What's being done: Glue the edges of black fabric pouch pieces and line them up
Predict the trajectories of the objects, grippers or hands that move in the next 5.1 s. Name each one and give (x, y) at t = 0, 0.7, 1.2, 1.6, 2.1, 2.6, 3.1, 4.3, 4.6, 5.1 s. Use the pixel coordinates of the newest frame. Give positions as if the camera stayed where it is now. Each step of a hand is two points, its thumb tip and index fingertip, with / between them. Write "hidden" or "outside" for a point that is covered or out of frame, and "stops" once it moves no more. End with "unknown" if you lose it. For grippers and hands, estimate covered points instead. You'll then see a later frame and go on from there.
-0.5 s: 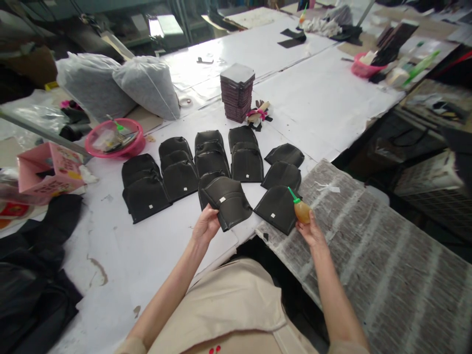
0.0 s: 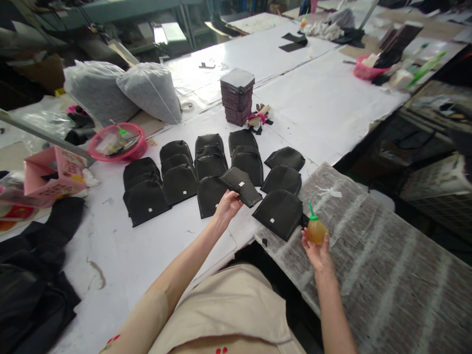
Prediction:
amber glue bottle with green nozzle: (316, 230) (318, 232) (317, 232) (315, 232) (313, 233) (304, 228) (255, 222) (177, 249) (177, 255) (175, 256)
black pouch piece with white sticker: (242, 185) (246, 185) (246, 192) (248, 196) stops
black pouch piece with white sticker: hidden hidden hidden hidden hidden hidden hidden (103, 300) (111, 300) (91, 314)
left hand: (240, 195)/(236, 186) (247, 196)/(241, 190) (248, 205)/(241, 201) (249, 213)/(243, 208) (251, 216)/(245, 213) (250, 220)/(248, 217) (213, 243)/(214, 239) (132, 301)/(135, 300) (138, 308)/(137, 312) (126, 302)/(129, 302)
right hand: (325, 233)/(314, 229) (326, 234)/(316, 231) (324, 233)/(315, 230) (323, 234)/(314, 231) (321, 234)/(312, 232) (311, 229)/(302, 225) (258, 221)/(253, 219) (175, 247)/(182, 245) (175, 252)/(182, 251) (175, 253)/(182, 251)

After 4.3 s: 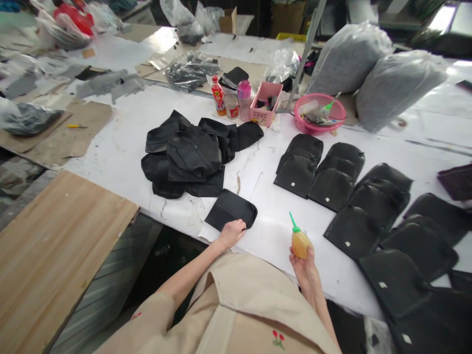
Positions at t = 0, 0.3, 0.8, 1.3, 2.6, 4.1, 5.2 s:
amber glue bottle with green nozzle: (300, 243) (297, 247) (298, 249) (300, 250) (297, 245) (305, 250) (320, 257)
black pouch piece with white sticker: (232, 209) (235, 215) (223, 210) (212, 209) (256, 222) (258, 214) (268, 233)
left hand: (243, 231)/(244, 232) (244, 240)/(240, 240) (238, 226)/(237, 227) (224, 217)/(217, 220) (246, 248)/(239, 252) (259, 209)/(260, 207) (275, 207)/(270, 206)
right hand: (308, 245)/(300, 242) (305, 248)/(298, 246) (310, 253)/(300, 247) (311, 253)/(302, 249) (309, 249)/(301, 247) (314, 252)/(305, 249) (330, 261)/(319, 256)

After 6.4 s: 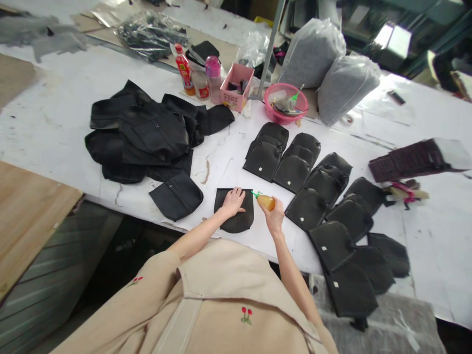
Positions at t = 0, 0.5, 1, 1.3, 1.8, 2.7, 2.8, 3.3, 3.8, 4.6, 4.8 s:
amber glue bottle with green nozzle: (266, 202) (266, 201) (266, 205) (266, 208) (266, 204) (269, 222) (269, 224) (269, 225) (269, 232) (269, 238) (269, 240)
left hand: (244, 210)/(245, 193) (244, 210)/(244, 193) (244, 210)/(244, 193) (244, 210)/(244, 193) (244, 210)/(245, 193) (243, 209)/(245, 192) (243, 209)/(244, 192) (247, 225)/(250, 214) (246, 227)/(247, 221) (246, 226)/(245, 224) (245, 227)/(245, 224)
right hand: (262, 202)/(270, 197) (262, 200)/(268, 196) (263, 204)/(269, 200) (263, 208)/(269, 203) (263, 203)/(269, 199) (266, 222)/(272, 217) (266, 224)/(272, 218) (266, 226)/(273, 221) (266, 232)/(273, 226) (266, 239)/(272, 232) (265, 242)/(272, 235)

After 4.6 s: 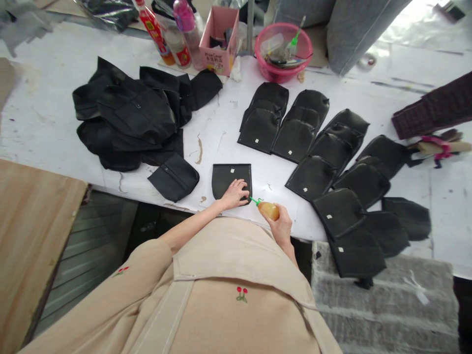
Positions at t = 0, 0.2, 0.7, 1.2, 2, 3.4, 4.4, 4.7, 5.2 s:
left hand: (247, 201)/(245, 199) (246, 202)/(245, 199) (243, 203)/(245, 199) (243, 203)/(245, 198) (243, 203)/(245, 198) (251, 194)/(249, 190) (252, 191)/(249, 187) (245, 198)/(248, 186) (245, 195)/(249, 183)

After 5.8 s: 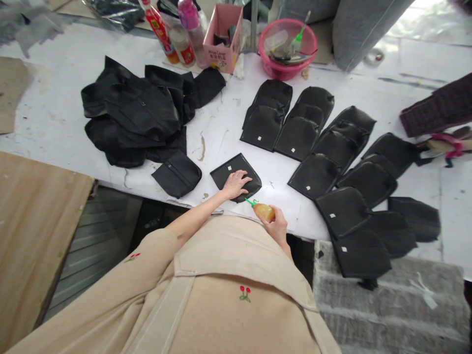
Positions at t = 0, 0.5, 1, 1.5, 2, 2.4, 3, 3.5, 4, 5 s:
amber glue bottle with green nozzle: (263, 211) (263, 211) (258, 211) (258, 211) (280, 212) (271, 212) (272, 212) (275, 210) (269, 213) (253, 214)
left hand: (246, 191)/(251, 180) (238, 197)/(244, 183) (239, 196)/(245, 183) (240, 195)/(245, 183) (251, 190)/(248, 179) stops
right hand: (260, 215)/(269, 207) (259, 214)/(267, 206) (254, 215)/(261, 205) (254, 215)/(262, 205) (278, 214)/(286, 211) (267, 215)/(277, 209) (268, 215)/(278, 209) (270, 213)/(280, 207) (265, 215)/(275, 209) (248, 217)/(258, 210)

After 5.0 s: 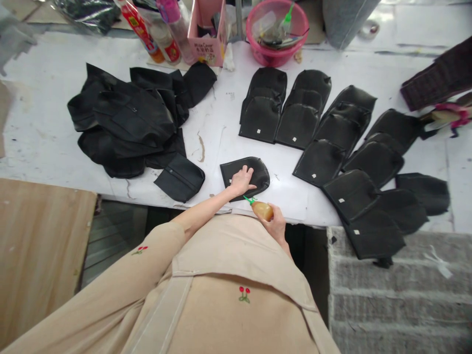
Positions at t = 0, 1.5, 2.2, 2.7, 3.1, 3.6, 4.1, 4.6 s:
amber glue bottle with green nozzle: (262, 209) (288, 214) (333, 240) (364, 277) (358, 278) (357, 275) (345, 247) (287, 198)
black pouch piece with white sticker: (246, 177) (244, 181) (270, 186) (345, 204) (348, 205) (331, 211) stops
left hand: (255, 187)/(251, 174) (229, 184)/(224, 188) (262, 188)/(261, 180) (337, 208)/(343, 191) (334, 212)/(339, 200) (316, 226)/(314, 218) (295, 232)/(295, 229) (206, 184)/(201, 175)
right hand: (258, 213)/(266, 205) (298, 216)/(294, 215) (344, 245)/(333, 236) (376, 292)/(358, 272) (370, 291)/(353, 273) (369, 288)/(353, 271) (357, 257)/(341, 244) (295, 199)/(291, 197)

